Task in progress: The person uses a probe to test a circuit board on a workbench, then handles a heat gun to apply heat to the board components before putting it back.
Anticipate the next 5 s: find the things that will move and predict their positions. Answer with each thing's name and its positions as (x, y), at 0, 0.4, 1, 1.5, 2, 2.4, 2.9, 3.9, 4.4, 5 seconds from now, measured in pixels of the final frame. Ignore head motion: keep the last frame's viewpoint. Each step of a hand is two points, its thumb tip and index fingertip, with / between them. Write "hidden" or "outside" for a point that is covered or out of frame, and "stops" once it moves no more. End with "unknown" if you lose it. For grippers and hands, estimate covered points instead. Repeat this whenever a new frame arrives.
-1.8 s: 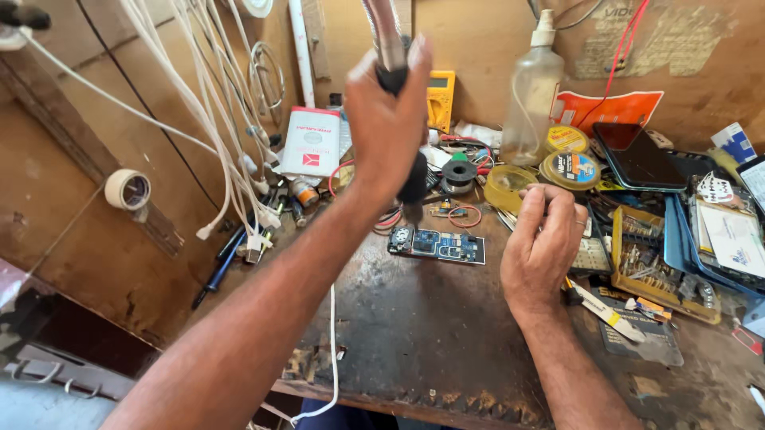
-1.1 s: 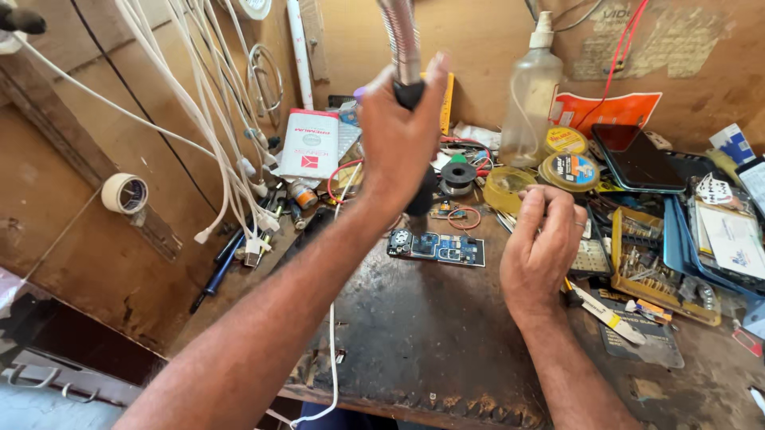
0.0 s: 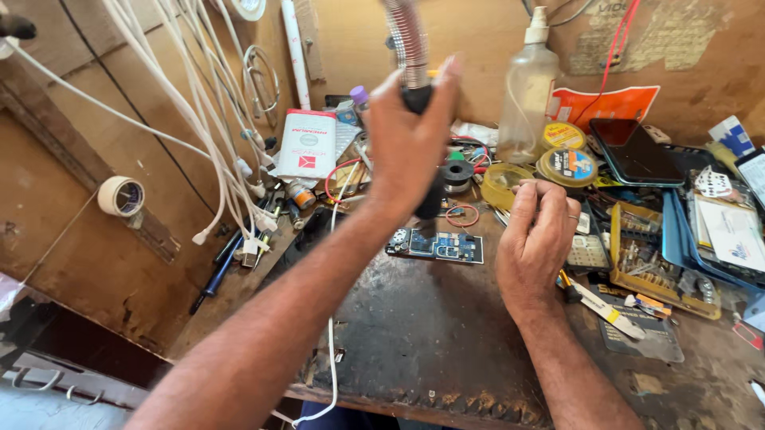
black heat gun with red hose: (417, 98) (435, 102) (408, 99) (419, 77) (425, 96) (419, 100) (423, 102) (427, 103) (439, 106) (415, 105)
left hand: (455, 66)/(445, 110) (468, 69)/(448, 119) (441, 62)/(430, 103) (455, 37)/(442, 82) (458, 70)/(446, 114) (456, 66)/(443, 109) (464, 69)/(440, 116) (468, 69)/(449, 110) (478, 74)/(454, 122) (452, 77)/(439, 121)

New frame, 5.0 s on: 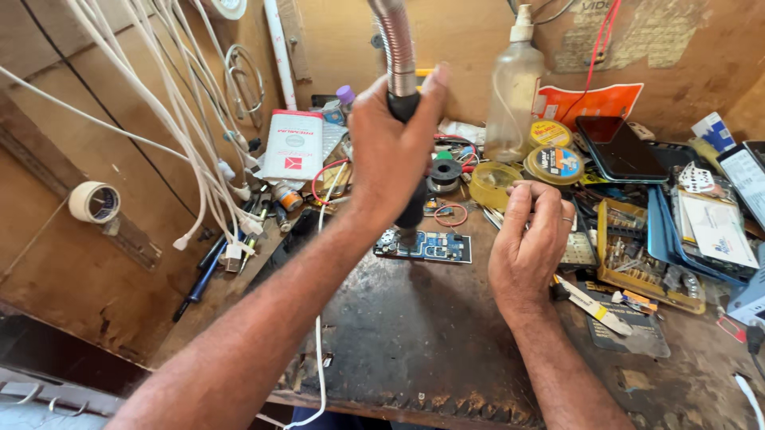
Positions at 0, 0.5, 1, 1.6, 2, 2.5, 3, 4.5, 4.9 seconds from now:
black heat gun with red hose: (403, 105) (405, 93) (393, 100) (405, 105) (411, 99) (393, 88) (413, 103) stops
left hand: (440, 77)/(427, 122) (441, 53)/(435, 96) (428, 65)/(416, 108) (441, 71)/(426, 117) (445, 70)/(432, 114) (428, 48)/(407, 97) (447, 70)/(430, 115) stops

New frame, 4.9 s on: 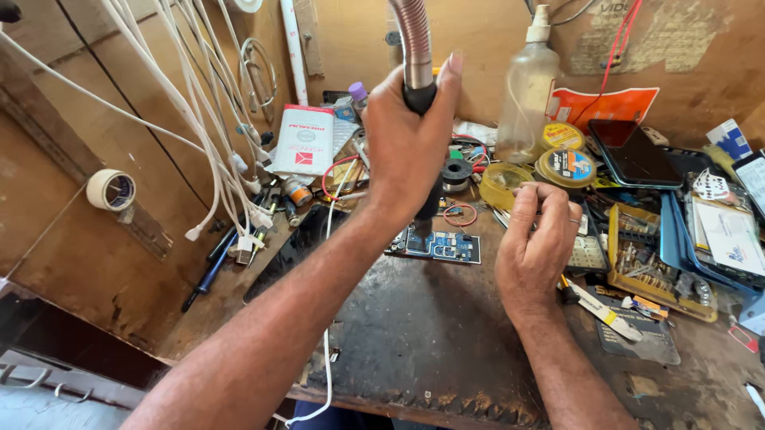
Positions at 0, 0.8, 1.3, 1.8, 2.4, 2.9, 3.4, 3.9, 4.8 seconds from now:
black heat gun with red hose: (420, 98) (406, 85) (400, 98) (419, 94) (389, 97) (410, 101) (401, 91) (395, 97) (402, 99)
left hand: (455, 66)/(437, 116) (440, 52)/(431, 89) (436, 63)/(424, 110) (454, 66)/(439, 111) (423, 62)/(413, 108) (445, 65)/(440, 106) (436, 54)/(428, 96) (430, 59)/(416, 108) (436, 65)/(435, 97)

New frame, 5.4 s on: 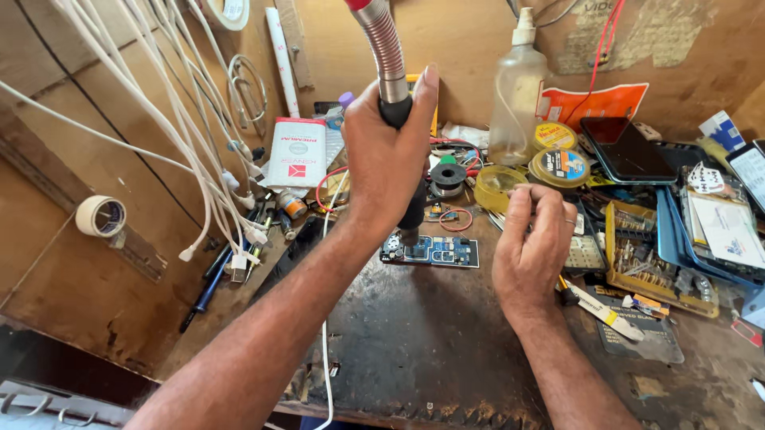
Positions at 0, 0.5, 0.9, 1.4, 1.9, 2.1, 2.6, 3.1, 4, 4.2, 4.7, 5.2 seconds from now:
black heat gun with red hose: (394, 111) (412, 113) (395, 115) (396, 106) (401, 118) (407, 117) (389, 106) (405, 107) (381, 100) (403, 98) (386, 96) (394, 104)
left hand: (430, 76)/(415, 122) (446, 81)/(439, 125) (431, 81)/(421, 124) (432, 72)/(416, 120) (436, 81)/(428, 119) (442, 85)/(435, 125) (423, 71)/(410, 119) (438, 74)/(432, 119) (413, 62)/(406, 107) (434, 61)/(428, 102) (420, 58)/(410, 105) (426, 72)/(424, 106)

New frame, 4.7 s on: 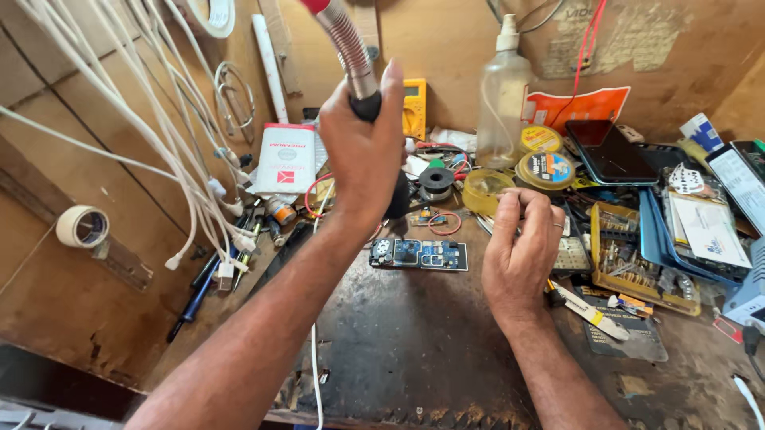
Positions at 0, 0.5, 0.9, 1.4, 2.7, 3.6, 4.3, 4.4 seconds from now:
black heat gun with red hose: (366, 106) (374, 113) (384, 112) (366, 112) (393, 182) (337, 338) hidden outside
left hand: (396, 68)/(389, 114) (403, 81)/(403, 115) (416, 79)/(409, 124) (397, 76)/(388, 124) (405, 130)/(427, 145) outside/(145, 388) outside outside
right hand: (508, 198)/(508, 198) (506, 197)/(508, 197) (504, 198)/(505, 198) (505, 198)/(506, 198) (518, 226)/(470, 230) (343, 357)/(342, 329) outside outside

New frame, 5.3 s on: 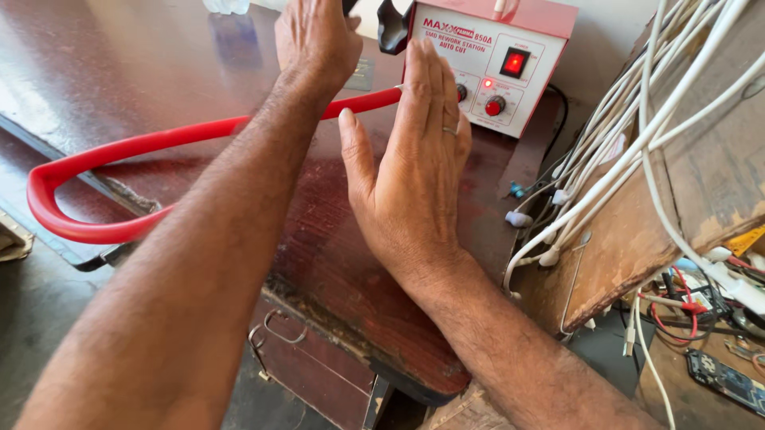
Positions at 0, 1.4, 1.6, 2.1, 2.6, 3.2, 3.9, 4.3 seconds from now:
black heat gun with red hose: (347, 6) (376, 9) (376, 9) (376, 9) (376, 9) hidden hidden hidden
blue phone circuit board: (732, 381) (732, 381) (732, 381) (732, 381) (732, 381) (732, 381) (759, 400) (752, 401)
left hand: (355, 21)/(343, 1) (390, 71)/(357, 1) (374, 76)/(355, 15) (416, 215)/(390, 151) outside outside (725, 408)/(745, 350) (737, 418)/(743, 343)
right hand: (346, 127)/(421, 49) (380, 110)/(453, 63) (383, 112)/(447, 67) (395, 312)/(446, 214) outside outside outside outside

